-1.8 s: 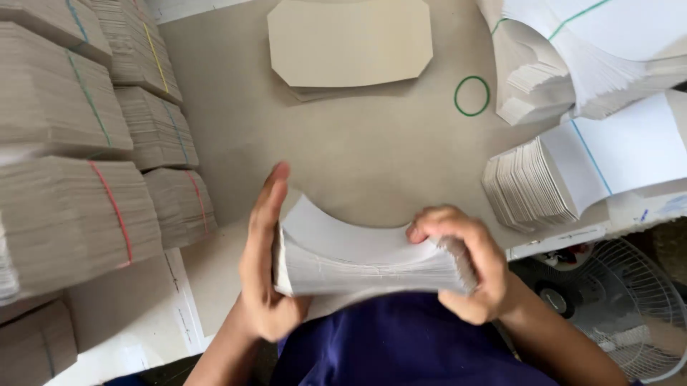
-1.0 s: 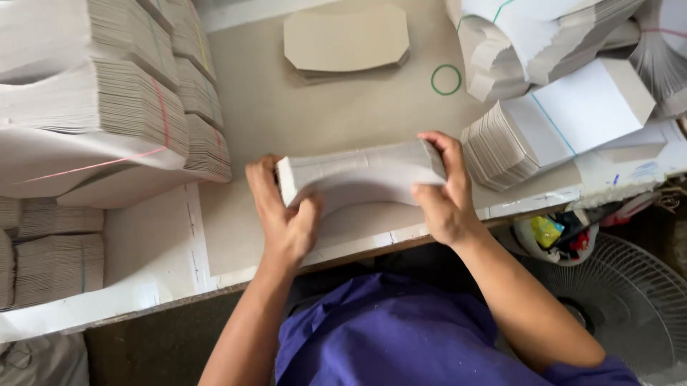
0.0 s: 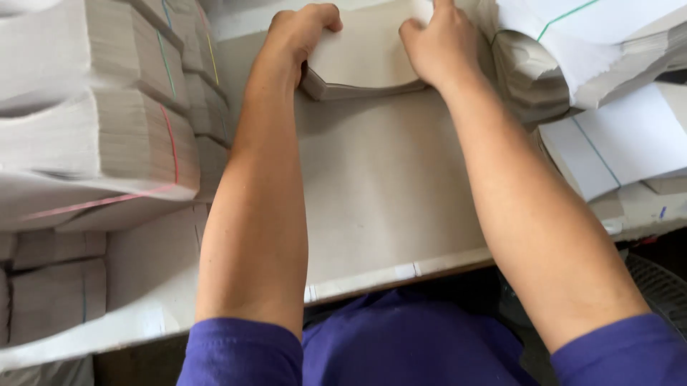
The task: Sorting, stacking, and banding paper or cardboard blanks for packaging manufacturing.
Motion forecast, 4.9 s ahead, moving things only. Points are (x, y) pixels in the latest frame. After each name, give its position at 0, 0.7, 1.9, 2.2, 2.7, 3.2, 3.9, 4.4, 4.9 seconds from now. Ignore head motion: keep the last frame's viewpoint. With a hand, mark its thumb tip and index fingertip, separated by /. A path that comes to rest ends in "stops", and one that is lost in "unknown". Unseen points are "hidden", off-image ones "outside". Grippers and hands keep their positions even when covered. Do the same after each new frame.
thick stack of grey paper blanks: (365, 51) (373, 127) (369, 179) (370, 187) (378, 198) (364, 189) (372, 205) (363, 206) (364, 187)
left hand: (334, 21)/(320, 31) (324, 155)/(312, 108) (321, 209)/(266, 120) (318, 213)/(282, 121) (310, 255)/(290, 134) (308, 261)/(279, 160) (323, 256)/(271, 164) (327, 250)/(261, 183) (280, 188)/(270, 169)
right hand: (414, 13)/outside (436, 136)/(446, 39) (427, 207)/(441, 122) (428, 219)/(432, 139) (432, 219)/(445, 146) (433, 221)/(425, 123) (442, 223)/(436, 137) (457, 201)/(452, 132) (491, 123)/(448, 129)

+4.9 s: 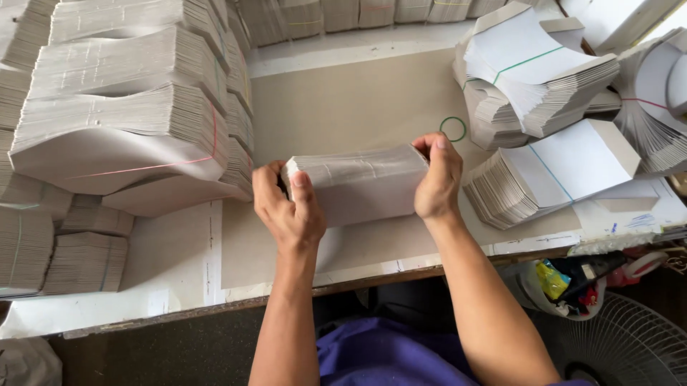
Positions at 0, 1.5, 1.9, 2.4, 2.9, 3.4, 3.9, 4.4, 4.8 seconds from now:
thick stack of grey paper blanks: (357, 184) (314, 190) (318, 184) (329, 186) (338, 189) (337, 183) (345, 181) stops
left hand: (301, 172)/(289, 170) (323, 113)/(356, 136) (322, 114)/(356, 137) (325, 116)/(357, 139) (314, 167)/(337, 184) (299, 178)/(322, 195) (295, 176)/(317, 194) (292, 173)/(313, 190) (291, 166)/(312, 184)
right hand: (443, 142)/(418, 151) (348, 236)/(342, 170) (350, 241)/(351, 166) (348, 245)/(355, 177) (364, 242)/(365, 174) (378, 208)/(362, 172) (369, 234)/(371, 172) (365, 227)/(364, 176) (369, 227)/(372, 177)

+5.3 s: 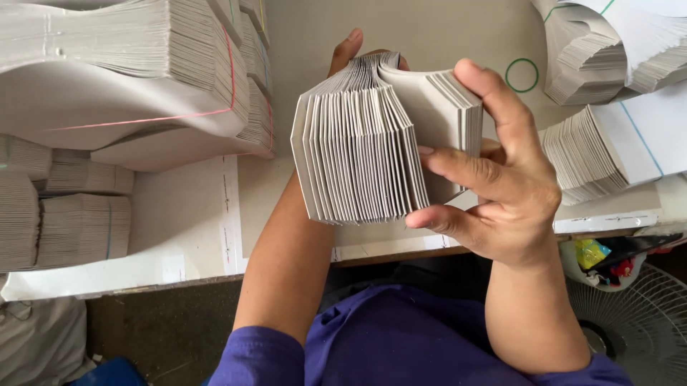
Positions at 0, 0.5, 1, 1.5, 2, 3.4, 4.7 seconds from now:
thick stack of grey paper blanks: (379, 142) (377, 152) (379, 144) (373, 154) (400, 151) (399, 165) (421, 156)
left hand: (359, 34)/(396, 70) (353, 39)/(387, 71) (354, 53)/(386, 82) (350, 44)/(387, 76) (355, 50)/(391, 81) (353, 52)/(391, 87) (356, 57)/(393, 84)
right hand: (411, 223)/(424, 155) (408, 229)/(399, 163) (401, 235)/(413, 154) (414, 222)/(433, 153) (406, 253)/(418, 176) (395, 251)/(418, 166) (400, 245)/(418, 186)

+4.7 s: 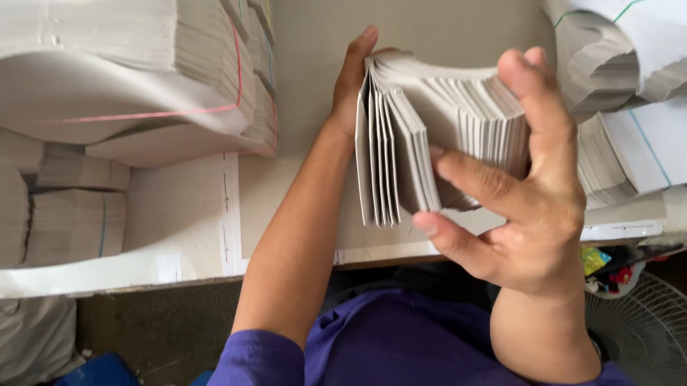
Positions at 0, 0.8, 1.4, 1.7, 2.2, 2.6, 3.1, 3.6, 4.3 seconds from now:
thick stack of grey paper blanks: (435, 134) (429, 174) (439, 188) (435, 182) (439, 180) (430, 173) (417, 196) (416, 256) (380, 208)
green rubber band: (548, 66) (548, 66) (548, 66) (548, 66) (548, 66) (548, 66) (548, 66) (536, 77) (495, 113)
left hand: (369, 28)/(405, 60) (360, 164)/(341, 117) (391, 229)/(348, 136) (377, 229)/(321, 140) (378, 227)/(328, 137) (366, 220)/(320, 143) (350, 242)/(330, 177) (319, 304)/(365, 239) (320, 246)/(382, 155)
right hand: (414, 222)/(437, 162) (545, 215)/(543, 120) (502, 207)/(520, 114) (531, 191)/(536, 109) (565, 189)/(533, 111) (512, 224)/(534, 122) (497, 214)/(519, 126) (517, 85)/(528, 77) (523, 99)/(496, 55)

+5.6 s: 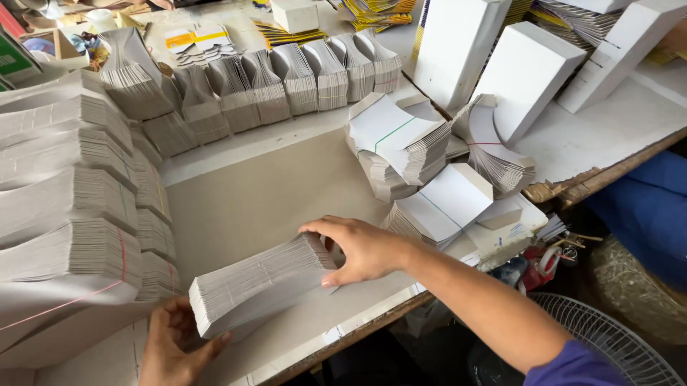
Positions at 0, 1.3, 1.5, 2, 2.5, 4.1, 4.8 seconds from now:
thick stack of grey paper blanks: (263, 287) (284, 293) (291, 294) (284, 291) (283, 292) (190, 55) (171, 70)
left hand: (223, 336)/(191, 301) (255, 328)/(250, 291) (255, 327)/(250, 298) (251, 335)/(219, 281) (247, 340)/(217, 284) (244, 315)/(238, 293) (248, 327)/(232, 305)
right hand: (330, 290)/(305, 236) (320, 307)/(311, 267) (322, 300)/(312, 262) (343, 305)/(329, 237) (344, 304)/(331, 240) (175, 23)/(204, 29) unknown

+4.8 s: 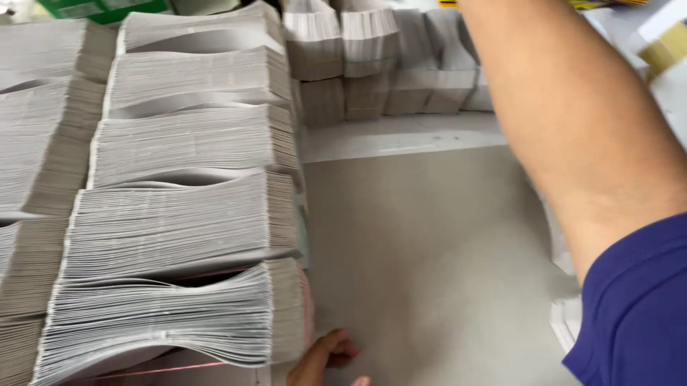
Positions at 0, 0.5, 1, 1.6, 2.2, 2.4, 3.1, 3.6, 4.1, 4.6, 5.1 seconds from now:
thick stack of grey paper blanks: (396, 64) (422, 123) stops
bundle of white paper blanks: hidden (569, 189) (523, 244) (479, 368) outside outside outside (450, 377) (520, 326) (541, 280) (545, 366)
green rubber band: hidden (555, 191) (554, 260) (504, 380) (590, 376) (620, 375) outside stops
small stack of white paper blanks: hidden hidden hidden hidden hidden hidden hidden hidden hidden (513, 310) (594, 337)
left hand: (359, 370)/(343, 333) (335, 365)/(318, 331) outside/(375, 373) outside outside outside outside/(408, 384) outside/(377, 369) outside/(488, 369) (520, 384)/(459, 331) outside

